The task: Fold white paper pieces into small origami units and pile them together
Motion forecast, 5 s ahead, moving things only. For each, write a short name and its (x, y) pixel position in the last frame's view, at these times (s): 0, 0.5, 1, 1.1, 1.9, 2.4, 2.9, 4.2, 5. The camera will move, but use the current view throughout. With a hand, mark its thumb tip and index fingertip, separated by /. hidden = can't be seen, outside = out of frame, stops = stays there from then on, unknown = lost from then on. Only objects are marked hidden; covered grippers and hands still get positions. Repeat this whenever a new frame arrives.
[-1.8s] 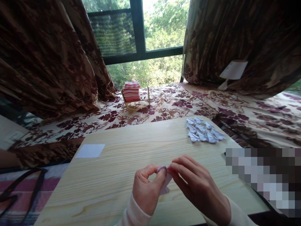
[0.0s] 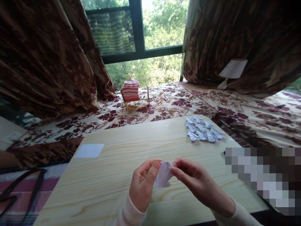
folded white origami unit: (164, 175) (170, 174) (167, 167) (165, 169) (171, 171) (168, 169) (167, 166) (168, 175) (170, 174)
left hand: (159, 162)/(165, 165) (166, 172)/(168, 181) (159, 167)/(162, 168) (159, 166)/(163, 171) (156, 172)/(159, 172) (161, 166)/(162, 185) (158, 165)/(161, 182) (164, 175)/(167, 170) (161, 168)/(167, 171)
right hand: (171, 168)/(173, 176) (169, 171)/(167, 173) (169, 164)/(168, 168) (168, 168)/(167, 172) (173, 165)/(172, 169) (175, 181)/(167, 179) (175, 175)/(168, 178) (173, 174)/(167, 172) (172, 166)/(170, 169)

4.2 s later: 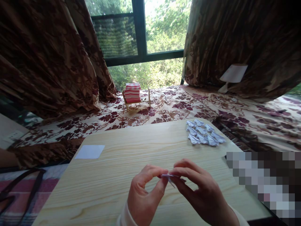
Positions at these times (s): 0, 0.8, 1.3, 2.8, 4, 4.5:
folded white origami unit: (169, 178) (171, 177) (170, 171) (166, 166) stops
left hand: (165, 178)/(169, 173) (162, 171)/(168, 174) (163, 172)/(164, 168) (163, 170)/(171, 179) (162, 167)/(165, 181) (163, 169)/(169, 182)
right hand: (174, 177)/(168, 175) (174, 169)/(171, 172) (176, 170)/(173, 171) (175, 175)/(168, 179) (179, 174)/(169, 177) (172, 172)/(165, 173)

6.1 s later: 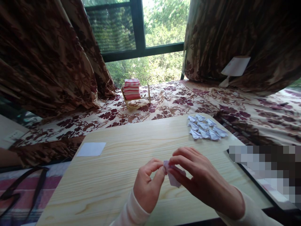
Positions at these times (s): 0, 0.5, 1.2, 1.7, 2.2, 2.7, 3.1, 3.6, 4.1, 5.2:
folded white origami unit: (173, 174) (172, 173) (169, 177) (169, 180) (171, 183) (167, 180) (167, 179) (169, 182) (169, 180) (169, 176)
left hand: (167, 166)/(173, 178) (168, 165)/(173, 174) (168, 166)/(171, 178) (170, 170)/(173, 180) (171, 172)/(179, 182) (165, 166)/(170, 172) (168, 171)/(168, 181) (167, 173)/(171, 187) (170, 175)/(174, 182) (169, 172)/(173, 184)
right hand: (171, 167)/(170, 168) (172, 160)/(173, 169) (180, 171)/(169, 169) (175, 174)/(170, 175) (174, 172)/(173, 176) (177, 174)/(173, 179) (179, 175)/(170, 178) (173, 176)/(175, 181) (174, 173)/(175, 178) (170, 165)/(177, 179)

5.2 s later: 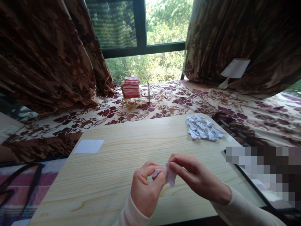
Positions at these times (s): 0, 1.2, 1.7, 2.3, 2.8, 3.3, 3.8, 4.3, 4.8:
folded white origami unit: (167, 175) (168, 168) (169, 166) (169, 174) (171, 178) (172, 168) (171, 171) (171, 165) (170, 162)
left hand: (167, 171)/(171, 183) (161, 167)/(162, 175) (162, 171)/(163, 169) (161, 166)/(163, 177) (168, 172)/(172, 181) (170, 171)/(171, 174) (167, 169)/(166, 179) (162, 168)/(167, 176) (166, 164)/(169, 169)
right hand: (169, 164)/(175, 178) (172, 167)/(180, 179) (178, 169)/(176, 174) (181, 165)/(176, 168) (173, 175)/(177, 186) (176, 165)/(179, 176) (175, 172)/(181, 184) (176, 166)/(182, 182) (176, 165)/(178, 181)

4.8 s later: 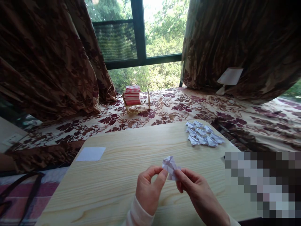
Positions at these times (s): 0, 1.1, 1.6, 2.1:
folded white origami unit: (170, 168) (176, 175) (177, 166) (189, 178)
left hand: (166, 170)/(169, 175) (174, 165)/(176, 176) (177, 170)/(179, 176) (187, 168)/(187, 174)
right hand: (175, 171)/(179, 187) (185, 166)/(182, 172) (188, 163)/(184, 168) (201, 172)/(197, 172)

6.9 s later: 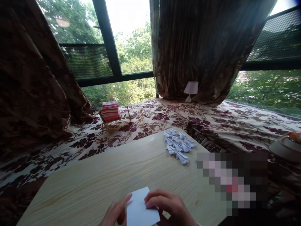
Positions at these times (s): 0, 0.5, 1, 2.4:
white square paper sheet: (141, 208) (137, 223) (139, 224) outside
right hand: (153, 212)/(145, 211) outside (147, 217)/outside (149, 218)/outside

